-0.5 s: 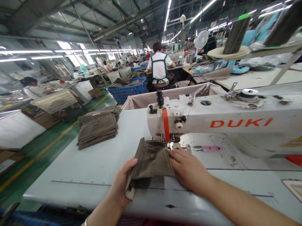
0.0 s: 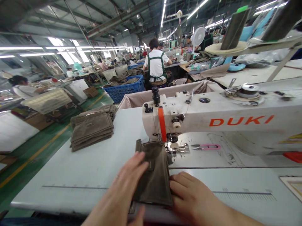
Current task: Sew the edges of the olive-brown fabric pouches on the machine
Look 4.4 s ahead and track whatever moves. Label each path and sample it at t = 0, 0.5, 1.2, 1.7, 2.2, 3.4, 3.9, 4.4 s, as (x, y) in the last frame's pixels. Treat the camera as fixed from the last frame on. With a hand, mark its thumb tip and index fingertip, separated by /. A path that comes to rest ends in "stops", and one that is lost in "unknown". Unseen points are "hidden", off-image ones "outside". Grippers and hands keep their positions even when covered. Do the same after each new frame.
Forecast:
olive-brown fabric zipper pouch: (152, 173) (151, 172) (152, 172) (151, 171) (149, 161) (147, 133) (146, 131) (136, 159)
left hand: (138, 192)/(145, 165) (162, 208)/(171, 203) (166, 211)/(175, 205) (165, 209)/(174, 211) (163, 190)/(169, 194) (160, 149)/(164, 150) (160, 145)/(162, 147) (161, 159)/(165, 151)
right hand: (168, 200)/(172, 202) (179, 212)/(175, 215) (181, 214)/(177, 220) (183, 215)/(174, 213) (175, 197)/(170, 195) (172, 161)/(166, 155) stops

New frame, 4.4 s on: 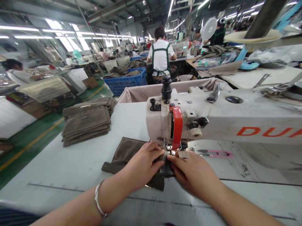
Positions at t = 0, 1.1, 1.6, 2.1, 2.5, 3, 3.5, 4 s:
olive-brown fabric zipper pouch: (134, 161) (140, 161) (141, 150) (141, 137) (142, 140) (141, 142) (140, 140) (141, 139)
left hand: (162, 163)/(167, 154) (163, 188)/(172, 172) (165, 166)/(169, 157) (158, 154)/(163, 152) (161, 157)/(165, 155) (166, 160)/(169, 159) (165, 155)/(168, 155) (165, 152)/(167, 153)
right hand: (175, 165)/(168, 160) (179, 174)/(167, 169) (179, 166)/(171, 161) (183, 156)/(182, 155) (177, 162)/(179, 166) (173, 162)/(169, 162) (174, 160)/(170, 159) (174, 156)/(172, 156)

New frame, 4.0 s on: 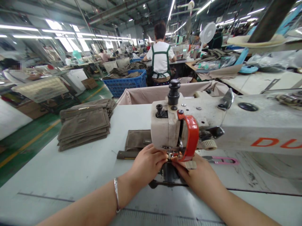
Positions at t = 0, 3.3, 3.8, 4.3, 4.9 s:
olive-brown fabric zipper pouch: (84, 122) (84, 122) (46, 115) (56, 185) (121, 206)
right hand: (177, 162)/(174, 162) (161, 177)/(161, 176) (170, 180)/(163, 183) (166, 188)/(157, 178) (164, 203)/(164, 203)

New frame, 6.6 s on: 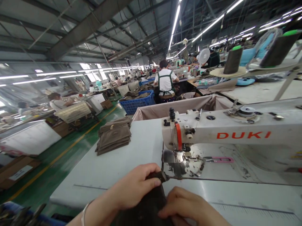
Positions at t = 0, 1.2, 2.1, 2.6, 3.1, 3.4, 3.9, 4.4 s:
olive-brown fabric zipper pouch: (149, 204) (158, 162) (156, 163) (157, 162) (159, 161) (158, 161) (158, 154) (159, 153)
left hand: (160, 182)/(162, 182) (173, 163)/(178, 159) (174, 164)/(180, 161) (173, 180)/(180, 171) (171, 172)/(179, 166) (175, 177)/(183, 173) (175, 172)/(180, 169) (176, 175)/(181, 174)
right hand: (174, 216)/(160, 214) (184, 178)/(175, 170) (183, 176)/(175, 170) (195, 165)/(190, 161) (187, 184)/(180, 183) (186, 189)/(180, 188) (186, 181)/(178, 179) (188, 179)/(180, 177)

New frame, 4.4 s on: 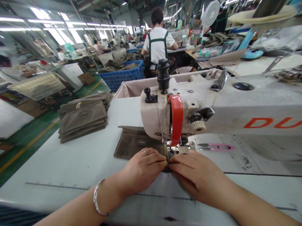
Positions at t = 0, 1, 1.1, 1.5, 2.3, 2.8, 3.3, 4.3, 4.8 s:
olive-brown fabric zipper pouch: (141, 144) (139, 129) (139, 129) (141, 185) (150, 186) (151, 176) (150, 173) (148, 176) (148, 173)
left hand: (163, 168)/(170, 167) (161, 143)/(164, 144) (161, 142)/(163, 143) (162, 157)/(168, 152) (163, 160)/(169, 149) (140, 158)/(132, 155) (129, 163)/(134, 161) (166, 219)/(176, 216) (165, 216)/(176, 220)
right hand: (178, 173)/(168, 171) (174, 163)/(167, 153) (174, 162)/(167, 153) (178, 163)/(167, 156) (177, 163)/(167, 154) (174, 162)/(169, 162) (164, 180)/(170, 178) (185, 223)/(178, 225) (185, 225)/(175, 222)

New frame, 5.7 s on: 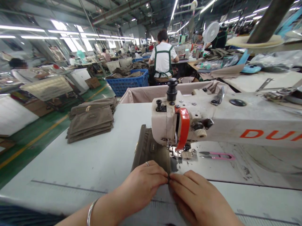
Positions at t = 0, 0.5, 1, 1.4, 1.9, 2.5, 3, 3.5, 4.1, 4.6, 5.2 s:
olive-brown fabric zipper pouch: (151, 152) (150, 141) (148, 131) (148, 130) (142, 172) (143, 172) (143, 155) (143, 144) (144, 147) (142, 148) (144, 140)
left hand: (164, 180)/(173, 184) (162, 163)/(171, 165) (162, 150)/(169, 151) (162, 149)/(167, 150) (169, 211)/(169, 172) (170, 196)/(178, 182) (166, 172)/(174, 166) (160, 164)/(166, 157) (165, 166)/(168, 165) (167, 166)/(170, 166) (166, 154)/(168, 154)
right hand: (179, 193)/(169, 186) (178, 174)/(169, 166) (176, 164)/(170, 156) (175, 163)/(169, 156) (181, 171)/(171, 167) (184, 175)/(170, 168) (182, 167)/(171, 159) (183, 160)/(179, 158) (179, 166)/(180, 168) (177, 169)/(170, 167) (177, 159)/(171, 156)

